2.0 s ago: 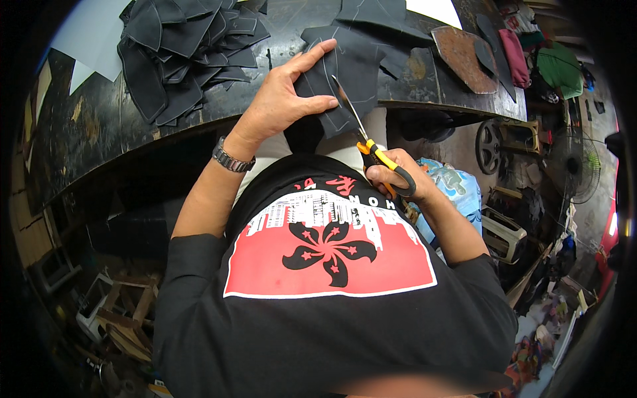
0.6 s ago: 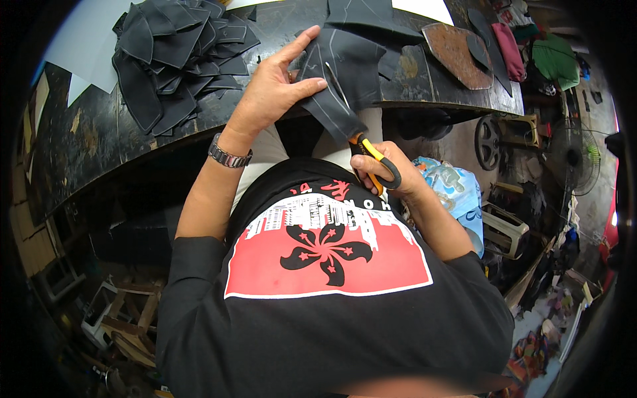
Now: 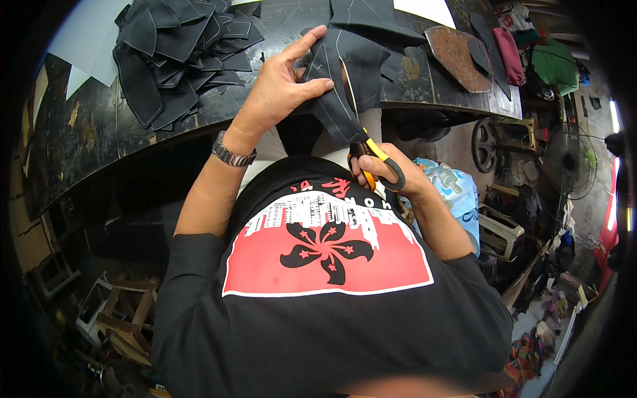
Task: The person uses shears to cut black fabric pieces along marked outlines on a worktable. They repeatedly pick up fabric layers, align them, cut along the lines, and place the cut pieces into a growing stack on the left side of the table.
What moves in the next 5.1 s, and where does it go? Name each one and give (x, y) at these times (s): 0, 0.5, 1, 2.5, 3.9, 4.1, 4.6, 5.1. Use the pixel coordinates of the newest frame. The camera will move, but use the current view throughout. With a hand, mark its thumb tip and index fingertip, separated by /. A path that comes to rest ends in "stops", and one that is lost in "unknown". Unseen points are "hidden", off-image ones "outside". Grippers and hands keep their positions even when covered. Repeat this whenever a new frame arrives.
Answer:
yellow and black shears: (364, 139) (362, 143) (361, 142) (358, 131) (348, 114) (345, 114) (347, 119) (376, 80)
large marked black fabric sheet: (350, 62) (349, 62) (349, 59) (354, 61) (349, 63) (348, 64) (349, 66) (313, 47)
left hand: (331, 84)/(326, 33) (330, 83)/(325, 32) (335, 82)/(326, 29) (329, 72)/(327, 32) (314, 103)/(335, 63) (316, 105)/(337, 68) (313, 99)/(334, 65) (273, 62)/(271, 19)
right hand: (357, 157)/(359, 173) (351, 164)/(359, 176) (347, 159)/(358, 174) (344, 144)/(350, 165) (359, 143)/(356, 148) (358, 143)/(351, 149) (345, 148)/(359, 151) (366, 94)/(366, 112)

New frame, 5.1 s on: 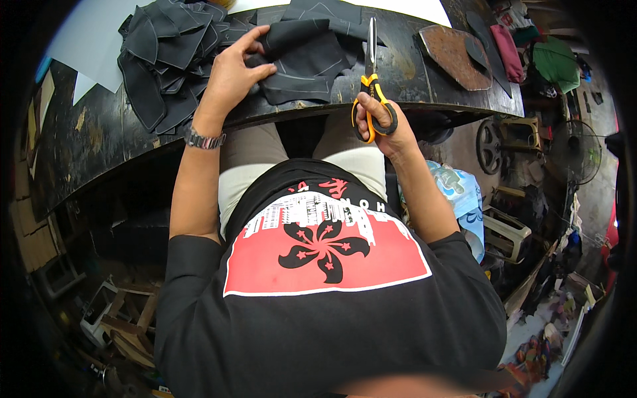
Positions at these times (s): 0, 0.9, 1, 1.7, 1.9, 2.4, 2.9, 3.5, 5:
yellow and black shears: (370, 82) (343, 113) (343, 113) (353, 110) (346, 117) (331, 124) (328, 122) (332, 118) (322, 127)
left hand: (271, 68)/(267, 26) (299, 96)/(292, 57) (303, 101)/(296, 59) (314, 113)/(321, 86) (305, 83)/(296, 44) (305, 79)/(292, 44) (303, 77)/(287, 40) (308, 86)/(287, 41) (292, 89)/(279, 47)
right hand: (361, 95)/(362, 113) (333, 129)/(338, 146) (332, 128)/(338, 145) (345, 132)/(337, 144) (340, 147)/(331, 151) (320, 158)/(326, 153) (317, 153)/(327, 155) (322, 145)/(331, 151) (315, 154)/(325, 161)

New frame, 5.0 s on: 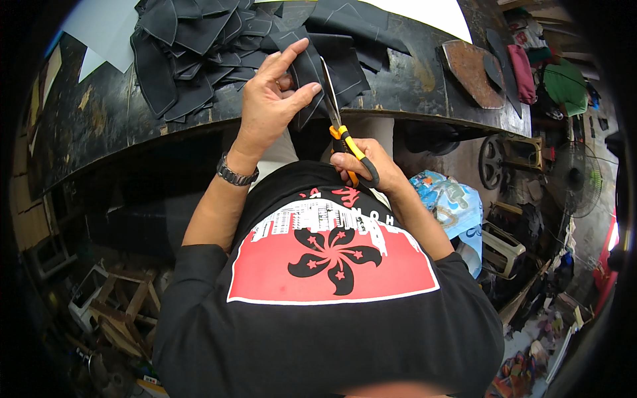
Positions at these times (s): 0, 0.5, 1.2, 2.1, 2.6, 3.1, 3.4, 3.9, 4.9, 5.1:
yellow and black shears: (338, 130) (337, 134) (338, 126) (336, 128) (337, 124) (343, 117) (348, 121) (357, 140) (359, 150) (357, 153)
small narrow black fabric piece: hidden hidden hidden (306, 87) (309, 93) (318, 100) (317, 101) (298, 125) (291, 128) (292, 130)
left hand: (314, 88)/(306, 44) (314, 87)/(304, 39) (319, 96)/(302, 45) (313, 98)/(301, 54) (317, 105)/(305, 60) (323, 113)/(317, 69) (322, 108)/(323, 77) (289, 125)/(314, 109) (282, 134)/(308, 116) (282, 136)/(310, 119)
right hand: (330, 158)/(338, 165) (326, 161)/(339, 171) (327, 153)/(338, 162) (322, 152)/(337, 166) (326, 149)/(339, 162) (329, 140)/(338, 155) (339, 146)/(347, 159) (359, 172)/(365, 169) (358, 181)/(372, 179) (356, 183)/(369, 181)

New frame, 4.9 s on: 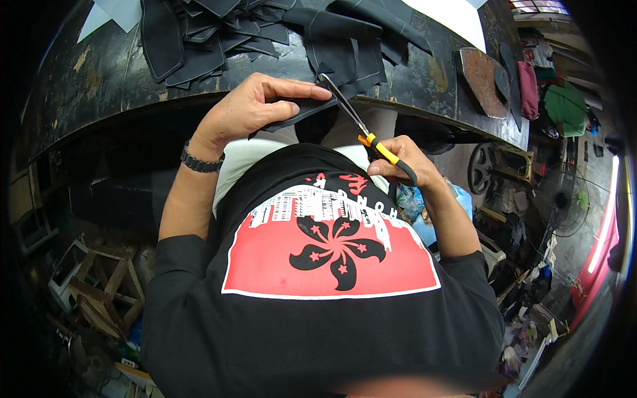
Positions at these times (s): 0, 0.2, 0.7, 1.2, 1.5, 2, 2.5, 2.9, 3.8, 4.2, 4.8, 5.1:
yellow and black shears: (367, 139) (365, 142) (366, 138) (462, 57) (454, 52) (453, 52) (453, 52) (454, 51) (457, 52) (456, 53) (396, 117) (379, 154)
large marked black fabric sheet: (345, 42) (346, 43) (350, 40) (350, 40) (350, 40) (350, 40) (363, 59) (381, 36) (327, 70) (319, 79) (320, 90) (320, 90)
small narrow black fabric piece: (307, 107) (308, 109) (312, 115) outside outside outside outside outside outside outside hidden hidden
left hand: (294, 112)/(324, 98) (294, 114)/(325, 100) (294, 119)/(326, 106) outside outside (294, 34)/outside (352, 73)/(358, 36) (365, 46)/(372, 8) (280, 115)/(295, 88) (276, 139)/(287, 125) (279, 140)/(289, 131) (276, 139)/(284, 130)
right hand: (364, 171)/(377, 170) (363, 173)/(374, 172) (361, 165)/(371, 168) (440, 51)/(437, 57) (433, 49)/(430, 57) (433, 49)/(428, 54) (433, 49)/(428, 55) (431, 49)/(428, 55) (433, 50)/(431, 57) (432, 51)/(429, 55) (400, 146)/(396, 146) (382, 177)/(388, 178)

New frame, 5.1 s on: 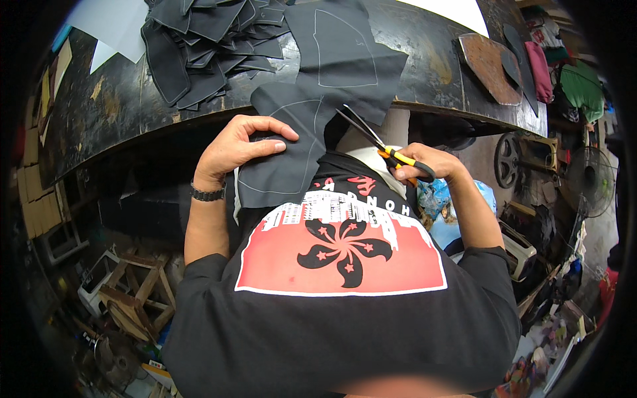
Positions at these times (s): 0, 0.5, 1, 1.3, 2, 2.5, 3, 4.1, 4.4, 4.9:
yellow and black shears: (389, 154) (377, 145) (378, 119) (363, 111) (357, 98) (364, 112) (366, 118) (373, 101) (373, 104) (371, 99)
large marked black fabric sheet: (320, 98) (318, 98) (311, 50) (312, 38) (325, 32) (323, 32) (318, 29) (336, 31) (336, 33) (337, 41)
left hand: (282, 148)/(291, 139) (277, 149)/(284, 141) (246, 52)/(256, 32) (344, 99)/(347, 76) (333, 48)/(314, 16) (334, 51)/(317, 12) (330, 51)/(310, 4) (349, 64)/(337, 7) (346, 68)/(334, 10) (344, 75)/(338, 20)
right hand: (392, 177)/(401, 178) (381, 170)/(390, 174) (370, 144)/(378, 154) (352, 134)/(362, 146) (347, 123)/(352, 132) (351, 142)/(362, 147) (375, 146)/(367, 154) (361, 128)/(370, 136) (365, 128)/(373, 141) (365, 124)/(370, 135)

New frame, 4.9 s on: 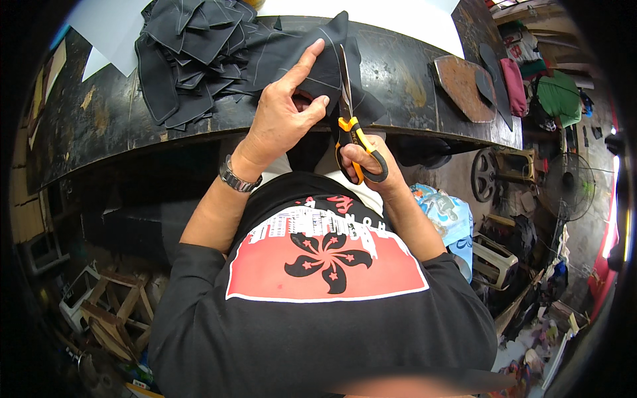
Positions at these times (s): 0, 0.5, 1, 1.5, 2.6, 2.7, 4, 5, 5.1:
yellow and black shears: (348, 123) (344, 119) (339, 117) (339, 116) (366, 73) (367, 68) (362, 46) (337, 127) (337, 127)
large marked black fabric sheet: (318, 68) (315, 61) (310, 63) (313, 65) (326, 78) (327, 78) (348, 77) (387, 63) (387, 63)
black fabric piece with curved outline: hidden hidden hidden hidden (290, 70) (291, 70) (304, 87) (284, 66) (281, 64)
left hand: (324, 101)/(320, 47) (312, 80)/(318, 63) (312, 89)/(289, 37) (316, 95)/(294, 43) (312, 110)/(305, 73) (309, 109)/(303, 74) (304, 104)/(306, 73) (298, 95)/(285, 55) (297, 95)/(284, 55)
right hand: (342, 148)/(347, 157) (336, 142)/(346, 154) (333, 140)/(338, 153) (334, 136)/(342, 155) (355, 85)/(348, 108) (356, 78)/(347, 100) (369, 66)/(374, 59) (326, 152)/(328, 154) (325, 151)/(330, 155)

